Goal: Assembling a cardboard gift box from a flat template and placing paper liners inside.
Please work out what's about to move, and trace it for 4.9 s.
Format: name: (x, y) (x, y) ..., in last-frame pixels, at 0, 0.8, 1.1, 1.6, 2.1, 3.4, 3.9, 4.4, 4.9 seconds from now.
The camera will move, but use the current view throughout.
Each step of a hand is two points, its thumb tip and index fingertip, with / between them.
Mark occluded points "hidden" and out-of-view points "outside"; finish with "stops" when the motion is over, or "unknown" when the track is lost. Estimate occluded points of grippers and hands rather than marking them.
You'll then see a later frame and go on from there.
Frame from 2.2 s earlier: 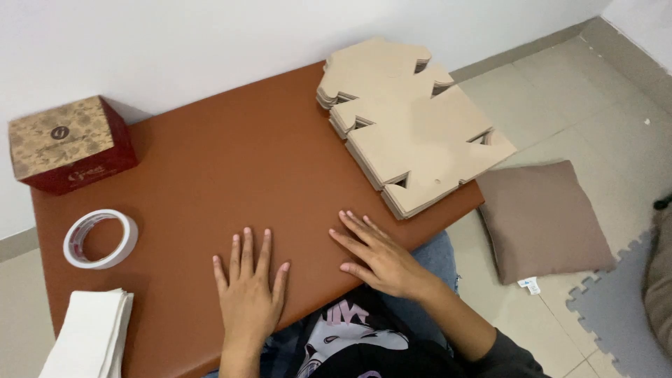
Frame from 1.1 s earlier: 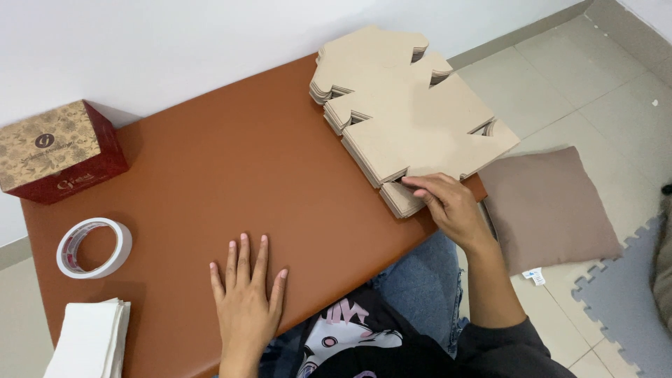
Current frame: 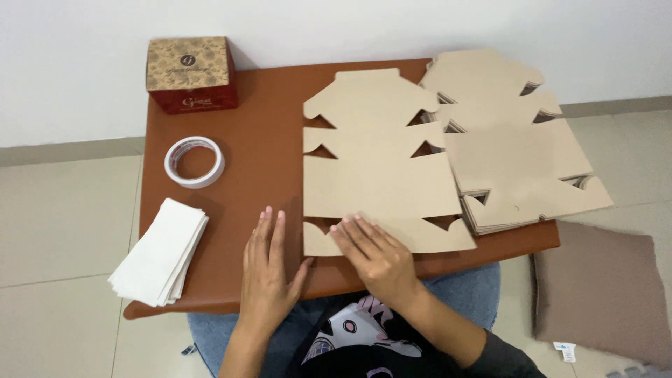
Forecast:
flat cardboard gift box template: (376, 163) (320, 172) (318, 168) (317, 167) (318, 159) (327, 191) (323, 191) stops
left hand: (308, 258)/(281, 215) (278, 241)/(277, 237) (280, 228)/(269, 230) (280, 241)/(299, 215) (273, 237)/(283, 196) (275, 223)/(272, 216) (279, 216)/(255, 195) (279, 213)/(256, 198) (279, 215)/(266, 184)
right hand: (350, 243)/(332, 229) (373, 238)/(364, 232) (368, 218)/(362, 191) (334, 268)/(341, 224) (321, 268)/(322, 226) (401, 213)/(408, 193) (385, 203)/(391, 167) (283, 282)/(289, 227) (353, 253)/(360, 212)

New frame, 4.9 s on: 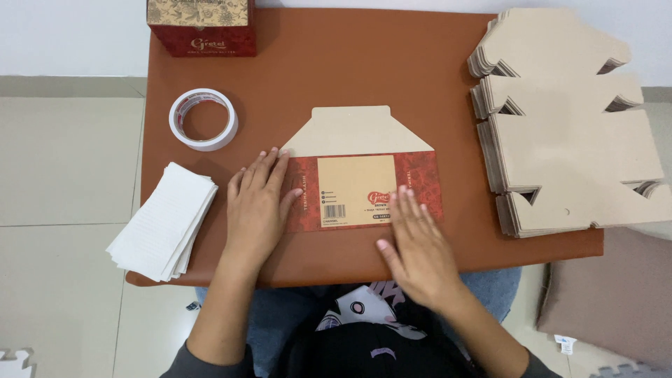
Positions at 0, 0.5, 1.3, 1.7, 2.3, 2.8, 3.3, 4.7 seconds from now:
flat cardboard gift box template: (355, 176) (357, 183) (360, 201) (361, 181) (359, 175) stops
left hand: (300, 193)/(287, 156) (297, 193)/(286, 131) (277, 225)/(309, 212) (306, 177)/(304, 178) (312, 167)/(292, 130) (291, 165)/(298, 154) (295, 171)/(298, 155) (321, 162)/(327, 110)
right hand: (379, 244)/(391, 199) (400, 190)/(422, 128) (424, 217)/(414, 218) (414, 181)/(420, 193) (400, 168)/(427, 121) (334, 217)/(351, 166) (330, 209)/(349, 166) (389, 151)/(385, 115)

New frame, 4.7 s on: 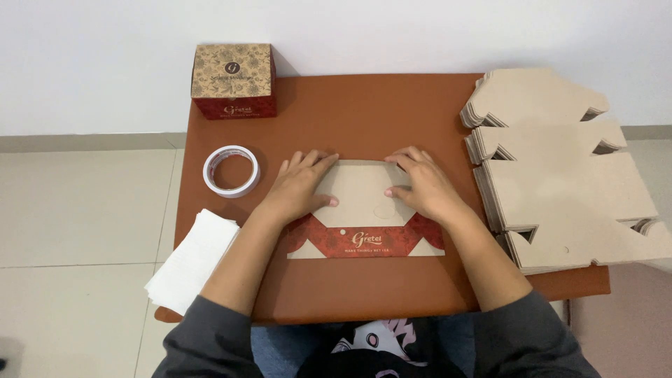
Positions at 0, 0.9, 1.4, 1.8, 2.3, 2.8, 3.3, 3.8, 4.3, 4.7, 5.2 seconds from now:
left hand: (331, 205)/(336, 160) (332, 204)/(332, 175) (332, 202)/(326, 154) (332, 205)/(319, 161) (333, 203)/(325, 153) (332, 202)/(332, 171) (326, 206)/(301, 175) (332, 212)/(301, 163) (340, 217)/(338, 190) (333, 211)/(339, 183) (341, 225)/(337, 184)
right hand: (392, 194)/(387, 163) (391, 194)/(386, 177) (417, 209)/(429, 173) (392, 211)/(397, 171) (374, 204)/(385, 172) (392, 245)/(395, 208) (390, 224)/(395, 218) (386, 227)/(392, 214) (386, 228)/(394, 216) (392, 214)/(396, 208) (399, 219)/(392, 205)

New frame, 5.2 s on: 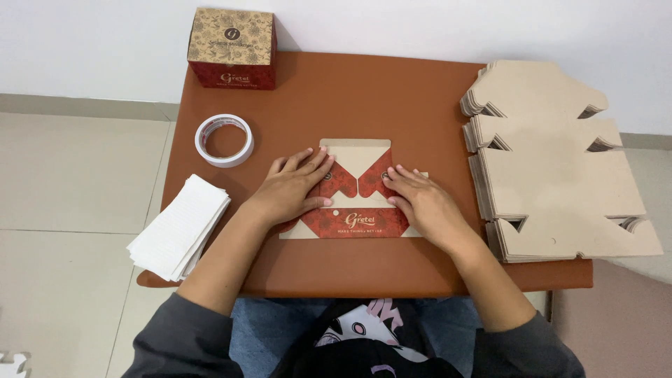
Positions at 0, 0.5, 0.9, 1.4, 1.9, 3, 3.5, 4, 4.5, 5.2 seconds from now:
flat cardboard gift box template: (356, 194) (357, 191) (355, 171) (350, 165) (300, 168) (304, 179) (304, 180) (301, 183) (303, 180) (304, 176)
left hand: (332, 203)/(331, 162) (328, 184)/(327, 141) (313, 150)/(302, 128) (312, 149)/(305, 134) (245, 188)/(222, 161) (362, 217)/(365, 189) (351, 212)/(370, 210) (323, 264)/(331, 211) (301, 268)/(311, 211) (285, 229)/(283, 196)
right hand: (391, 200)/(385, 187) (398, 194)/(395, 166) (408, 158)/(423, 125) (334, 227)/(333, 178) (401, 197)/(395, 202) (391, 211)/(407, 178) (367, 243)/(359, 220) (366, 255)/(360, 216) (351, 262)/(352, 219) (359, 224)/(359, 218)

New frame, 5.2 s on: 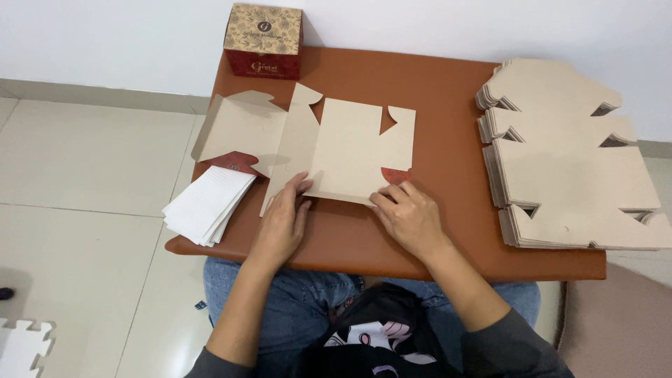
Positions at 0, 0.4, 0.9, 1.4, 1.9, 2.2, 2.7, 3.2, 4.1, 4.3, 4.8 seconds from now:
flat cardboard gift box template: (326, 158) (324, 155) (326, 157) (324, 157) (370, 157) (377, 157) (375, 151) (376, 152) (389, 147) (388, 151) (378, 158)
left hand: (306, 206)/(305, 174) (306, 196)/(311, 172) (319, 198)/(322, 193) (296, 199)/(320, 189) (313, 212)/(333, 190) (333, 196)/(335, 193) (335, 190)/(338, 185) (317, 190)/(336, 185) (315, 156)/(332, 156) (305, 136)/(328, 139) (320, 130)/(344, 104)
right hand: (375, 207)/(375, 201) (374, 198)/(381, 201) (372, 201)/(364, 194) (336, 218)/(318, 201) (391, 209)/(374, 195) (375, 210)/(380, 194) (374, 207)/(363, 196) (352, 211)/(338, 191) (456, 219)/(450, 216) (434, 230)/(422, 228) (321, 239)/(320, 222)

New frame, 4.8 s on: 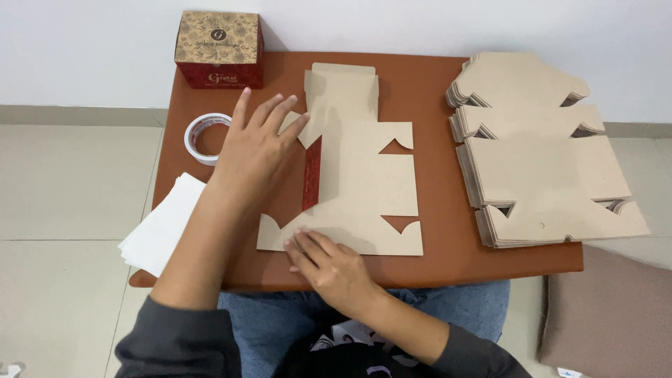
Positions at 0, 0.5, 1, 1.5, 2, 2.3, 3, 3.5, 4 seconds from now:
flat cardboard gift box template: (344, 170) (359, 161) (344, 161) (340, 160) (342, 168) (340, 176) stops
left hand: (281, 144)/(304, 115) (359, 256)/(359, 223) (339, 241)/(335, 210) (352, 253)/(372, 219) (363, 254)/(369, 229) (365, 266)/(367, 231) (376, 257)/(367, 214) stops
right hand: (290, 260)/(288, 243) (422, 235)/(449, 208) (379, 255)/(387, 223) (380, 242)/(377, 215) (411, 242)/(412, 219) (414, 233)/(422, 215) (380, 236)/(369, 211) (380, 193)/(368, 172) (399, 157)/(407, 131)

